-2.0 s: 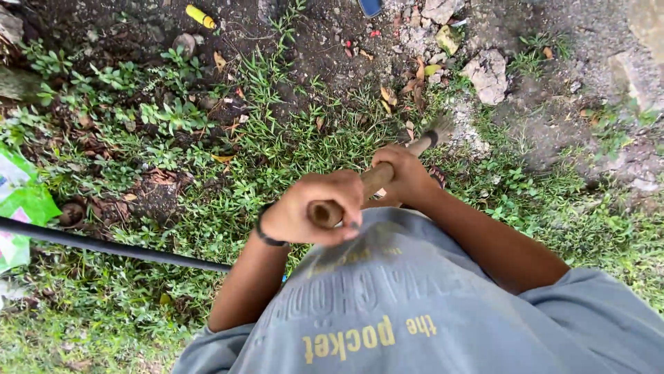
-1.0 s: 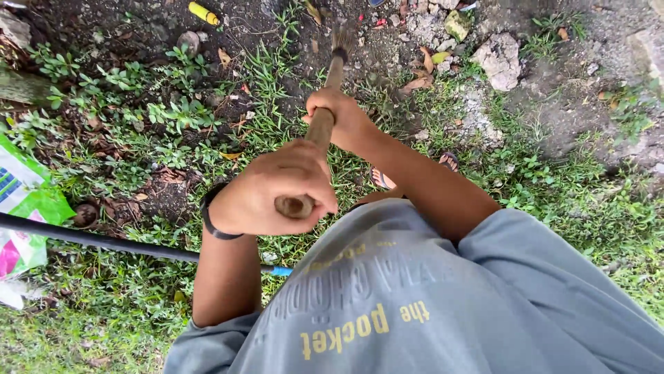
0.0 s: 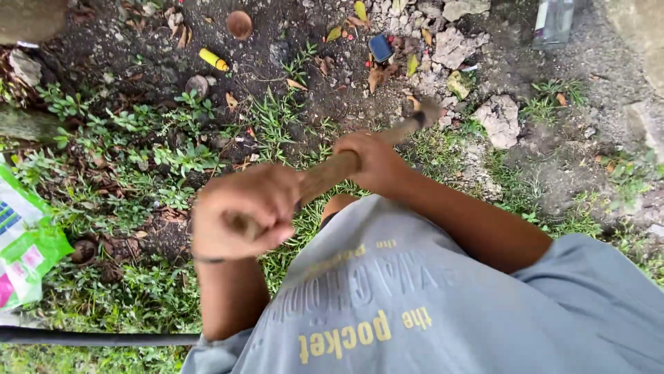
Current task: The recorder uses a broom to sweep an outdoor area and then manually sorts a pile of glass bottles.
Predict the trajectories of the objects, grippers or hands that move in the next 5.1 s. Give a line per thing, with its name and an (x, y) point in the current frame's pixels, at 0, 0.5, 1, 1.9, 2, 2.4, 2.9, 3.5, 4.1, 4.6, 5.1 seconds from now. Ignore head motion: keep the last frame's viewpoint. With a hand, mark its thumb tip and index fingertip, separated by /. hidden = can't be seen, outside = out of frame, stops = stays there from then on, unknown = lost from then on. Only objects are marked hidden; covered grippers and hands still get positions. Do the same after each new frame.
wooden-handled stick broom: (363, 152) (294, 62) (255, 2) outside outside outside outside outside outside outside outside
small blue plastic container: (381, 48) outside outside stops
left hand: (297, 226)/(276, 215) (275, 120)/(252, 108) (209, 27)/(189, 11) outside outside outside outside outside outside outside outside
right hand: (342, 170)/(338, 154) (285, 93)/(289, 83) (261, 33)/(267, 29) outside outside outside outside outside outside outside outside

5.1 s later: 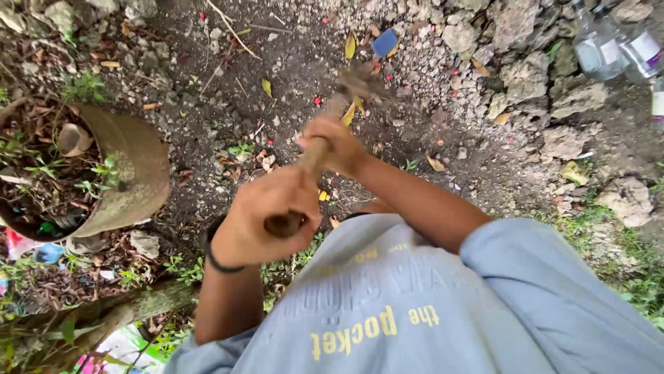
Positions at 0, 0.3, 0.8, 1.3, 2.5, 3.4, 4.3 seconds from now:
wooden-handled stick broom: (327, 131) (321, 117) (353, 100) (459, 158) (519, 182) (355, 56) outside
small blue plastic container: (385, 43) (385, 43) (380, 42) (394, 46) (394, 46) (385, 47) outside
left hand: (322, 222)/(319, 213) (290, 230)/(274, 224) (326, 187)/(320, 179) (417, 197)/(419, 185) (499, 272)/(505, 267) (318, 144)/(311, 127) (192, 39)/(169, 7)
right hand: (303, 151)/(306, 142) (310, 150)/(305, 126) (333, 126)/(338, 114) (433, 169)/(434, 152) (460, 186)/(465, 173) (331, 92)/(333, 75) (250, 19)/(258, 9)

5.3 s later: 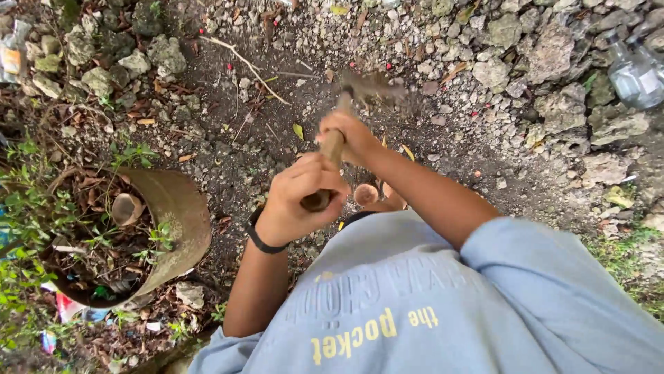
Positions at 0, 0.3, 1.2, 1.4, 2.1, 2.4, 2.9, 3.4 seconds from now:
wooden-handled stick broom: (337, 130) (387, 120) (445, 46) (390, 37) outside outside outside outside
left hand: (341, 196)/(341, 188) (364, 223)/(362, 220) (420, 118)/(421, 102) (399, 104)/(406, 82) (339, 50)/(338, 28) (233, 23)/(222, 10) outside outside
right hand: (320, 139)/(326, 131) (361, 138)/(367, 126) (412, 71)/(419, 65) (371, 79)/(372, 64) (333, 46)/(334, 35) (317, 52)/(309, 38) outside outside

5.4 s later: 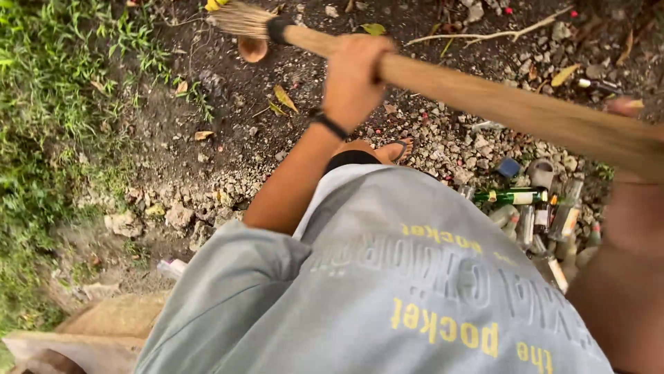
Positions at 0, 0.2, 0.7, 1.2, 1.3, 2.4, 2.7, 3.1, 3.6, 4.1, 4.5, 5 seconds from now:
wooden-handled stick broom: (389, 69) (289, 79) (414, 95) (456, 148) (464, 153) (512, 97) (573, 144) (569, 136) (524, 145) (613, 145) (566, 103) (548, 128)
long pale twig: (490, 36) (490, 36) (490, 36) (440, 34) (456, 40) (623, 44) stops
left hand: (384, 76)/(392, 50) (287, 71)/(285, 55) (385, 99)/(399, 84) (450, 154)/(468, 152) (460, 164)/(480, 162) (580, 90)/(597, 94) (646, 144)/outside (630, 121)/(647, 127) (602, 133)/(611, 142) outside (640, 86)/(652, 103) (620, 126)/(639, 138)
right hand: (567, 186)/(590, 174) (372, 136)/(377, 121) (395, 227)/(395, 220) (429, 273)/(435, 259) (442, 297)/(448, 286) outside outside outside outside outside outside outside

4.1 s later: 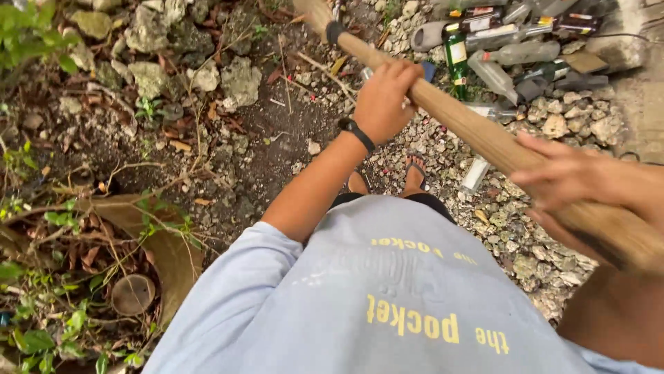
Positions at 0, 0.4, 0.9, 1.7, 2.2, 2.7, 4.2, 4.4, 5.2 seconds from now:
wooden-handled stick broom: (410, 86) (367, 112) (400, 128) (454, 104) (497, 200) (539, 205) (305, 57) stops
left hand: (408, 105)/(420, 80) (365, 120)/(376, 106) (402, 139)/(411, 123) (436, 114)/(452, 102) (514, 194)/(538, 178) (468, 189)/(481, 177) (436, 108)/(462, 73) (416, 101)/(443, 83) (387, 102)/(394, 97)
right hand: (531, 206)/(539, 203) (424, 183)/(422, 173) (473, 170)/(477, 160) (536, 188)/(545, 182) (499, 227)/(517, 202) (514, 278)/(543, 261) (463, 109)/(484, 83) (450, 109)/(458, 84) (436, 104)/(441, 89)

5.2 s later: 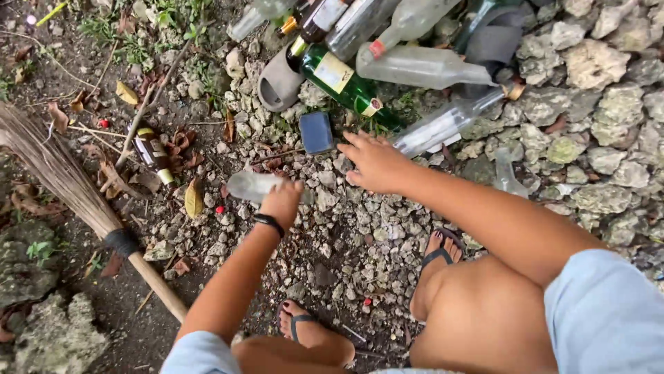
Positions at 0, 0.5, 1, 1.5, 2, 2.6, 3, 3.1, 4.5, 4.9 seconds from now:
clear glass bottle with orange label: (261, 188) (380, 102) outside outside outside stops
clear glass bottle with gold cap: (448, 123) (448, 123) (448, 123) (448, 123) (453, 128) (425, 152) (449, 22) outside outside outside
clear glass bottle with white label: (506, 177) (506, 177) (506, 177) (506, 177) (506, 177) (506, 177) (506, 177) (506, 177) (502, 194) (424, 115)
left hand: (290, 202)/(297, 188) (368, 187)/(386, 175) (393, 122)/(416, 41) (404, 133)/(419, 69) (394, 179)/(418, 122) (380, 184)/(396, 130) (383, 146)/(385, 82) (381, 149)/(385, 85) (352, 197)/(351, 142) (326, 191)/(314, 138)
right hand: (349, 176)/(342, 145) (380, 140)/(369, 144) (429, 16)/(430, 15) (446, 14)/(462, 17) (473, 126)/(462, 113) (447, 172)/(448, 139) (446, 54)/(426, 67) (448, 16)/(428, 33) (489, 228)/(527, 200) (441, 137)/(444, 91)

